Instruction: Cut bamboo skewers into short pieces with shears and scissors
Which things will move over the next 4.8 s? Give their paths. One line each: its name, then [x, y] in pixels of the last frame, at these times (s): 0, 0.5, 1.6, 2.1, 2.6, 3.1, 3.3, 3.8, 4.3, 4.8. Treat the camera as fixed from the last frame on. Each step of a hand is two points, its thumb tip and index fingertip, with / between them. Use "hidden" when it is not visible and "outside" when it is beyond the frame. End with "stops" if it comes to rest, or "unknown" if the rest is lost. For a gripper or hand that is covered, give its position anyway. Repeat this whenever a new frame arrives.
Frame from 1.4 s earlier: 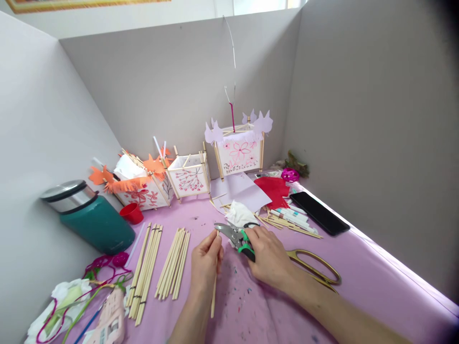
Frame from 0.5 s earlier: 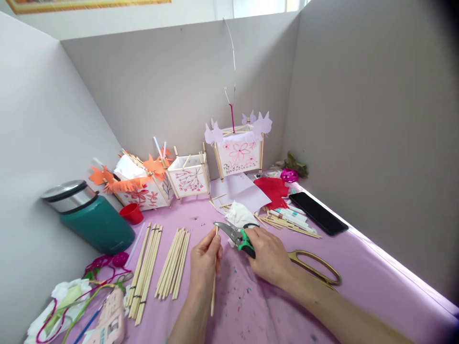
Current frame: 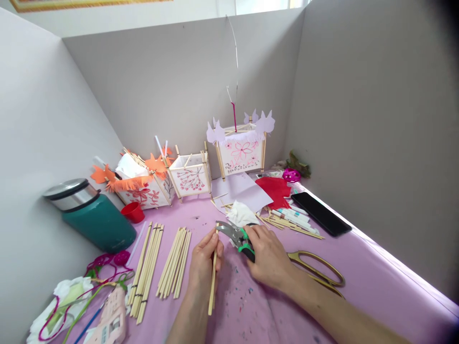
green-handled pruning shears: [242, 240] [240, 241] [244, 240] [247, 253] [257, 295] [257, 295] [257, 295] [257, 295] [252, 294] [276, 242]
large gold-handled scissors: [308, 264] [308, 264] [308, 264] [308, 264] [302, 274] [313, 277] [329, 272] [318, 245] [324, 248] [324, 248]
short bamboo skewer: [213, 271] [212, 272] [214, 273] [213, 290] stops
left hand: [221, 232]/[223, 227] [220, 232]/[222, 227] [222, 233]/[224, 227] [205, 240]/[205, 235] [206, 243]/[206, 240] [210, 243]/[210, 243] [209, 243]/[210, 242] [199, 242]/[202, 240] [185, 256]/[187, 258] [194, 240]/[195, 245]
right hand: [249, 254]/[242, 232] [248, 255]/[241, 230] [252, 252]/[246, 240] [248, 268]/[250, 245] [294, 260]/[291, 265] [318, 283]/[303, 268] [345, 285]/[326, 266] [318, 250]/[313, 241] [267, 323]/[250, 287] [291, 240]/[273, 235]

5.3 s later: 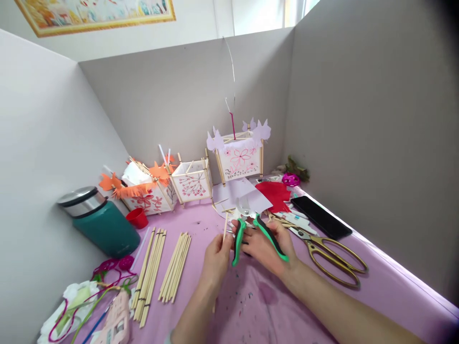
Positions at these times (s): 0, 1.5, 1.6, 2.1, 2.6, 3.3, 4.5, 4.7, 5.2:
green-handled pruning shears: [250, 226] [267, 224] [265, 226] [251, 233] [246, 241] stops
short bamboo skewer: [224, 237] [221, 248] [221, 249] [224, 251] [221, 257] [220, 273] stops
left hand: [234, 232]/[234, 242] [221, 238]/[225, 231] [221, 238]/[225, 231] [230, 240]/[230, 227] [229, 244]/[228, 233] [225, 243]/[222, 233] stops
right hand: [263, 223]/[246, 221] [263, 232]/[251, 214] [258, 235]/[249, 219] [252, 245]/[248, 227] [250, 252]/[246, 231] [248, 257]/[243, 242] stops

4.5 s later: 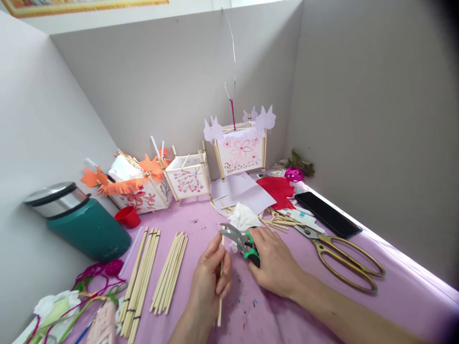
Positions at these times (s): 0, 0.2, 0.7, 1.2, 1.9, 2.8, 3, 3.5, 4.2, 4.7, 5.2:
short bamboo skewer: [221, 277] [221, 278] [219, 277] [220, 277] [219, 277] [222, 268] [222, 270] [222, 272] [223, 273] [223, 275] [222, 277]
right hand: [254, 260]/[247, 243] [254, 261]/[248, 246] [253, 259]/[247, 242] [254, 261]/[250, 249] [254, 261]/[248, 244] [253, 250]/[250, 238] [254, 253]/[249, 239] stops

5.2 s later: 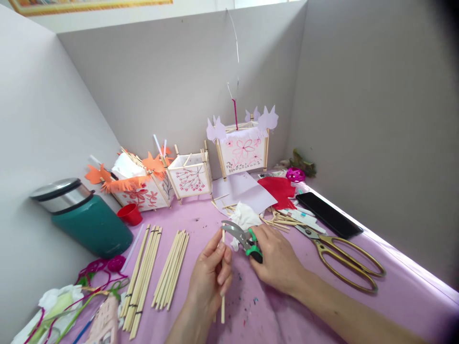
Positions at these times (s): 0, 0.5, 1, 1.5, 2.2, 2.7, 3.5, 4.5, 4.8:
green-handled pruning shears: [248, 242] [250, 240] [254, 244] [271, 229] [269, 231] [252, 238] stops
short bamboo skewer: [223, 274] [222, 268] [219, 242] [230, 239] [233, 272] [219, 269] [223, 271] [220, 267] [219, 267]
left hand: [227, 242]/[226, 228] [228, 241]/[225, 226] [213, 235]/[211, 236] [229, 242]/[229, 238] [245, 252]/[249, 243] [227, 241]/[228, 231] [233, 242]/[232, 233] [226, 238]/[228, 230] [227, 241]/[231, 231]
right hand: [254, 254]/[250, 242] [253, 253]/[249, 241] [244, 256]/[246, 252] [257, 233]/[259, 232] [255, 236]/[256, 229] [252, 251]/[249, 239] [257, 255]/[252, 243] stops

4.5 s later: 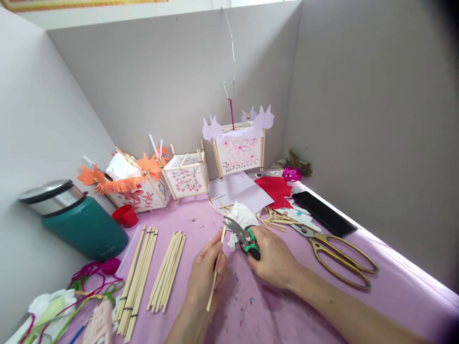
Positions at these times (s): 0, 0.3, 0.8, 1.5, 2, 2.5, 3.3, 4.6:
green-handled pruning shears: [247, 239] [248, 239] [247, 239] [253, 236] [259, 231] [252, 236] [252, 234] [248, 238]
short bamboo skewer: [217, 268] [216, 267] [217, 270] [213, 265] [208, 261] [204, 266] [209, 276] hidden
left hand: [222, 238]/[225, 230] [223, 242]/[227, 232] [225, 242]/[224, 233] [220, 242]/[228, 230] [211, 239]/[216, 229] [204, 248]/[205, 242] [178, 254]/[178, 258] [224, 245]/[226, 240]
right hand: [251, 254]/[248, 243] [253, 253]/[250, 245] [252, 254]/[249, 243] [252, 248]/[249, 240] [249, 241]/[244, 223] [249, 244]/[247, 221] [248, 244]/[247, 222] [247, 250]/[243, 232]

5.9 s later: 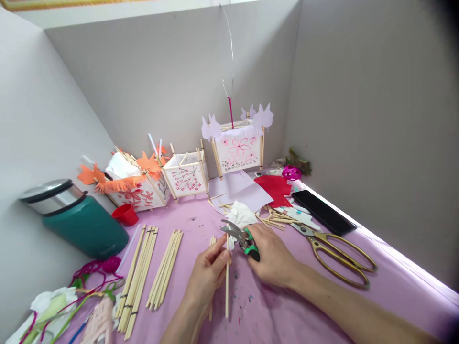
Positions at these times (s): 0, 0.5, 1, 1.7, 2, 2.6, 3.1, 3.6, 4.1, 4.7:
green-handled pruning shears: [246, 241] [245, 240] [245, 240] [247, 241] [248, 241] [248, 241] [247, 240] [256, 228] [263, 226] [273, 212]
short bamboo skewer: [227, 273] [227, 274] [226, 276] [227, 276] [228, 278] [229, 279] [225, 278] [214, 268] [213, 268] [219, 260]
left hand: [232, 248]/[228, 233] [233, 248]/[228, 233] [232, 248]/[229, 235] [233, 249]/[230, 236] [235, 250]/[233, 238] [238, 251]/[231, 236] [234, 250]/[230, 236] [223, 246]/[222, 232] [222, 243]/[224, 231] [225, 241]/[228, 245]
right hand: [252, 255]/[246, 243] [250, 254]/[244, 238] [251, 254]/[247, 242] [252, 253]/[248, 242] [252, 254]/[244, 238] [255, 255]/[245, 236] [252, 252]/[246, 238] [255, 240]/[252, 231] [250, 230]/[248, 211] [273, 201]/[253, 214]

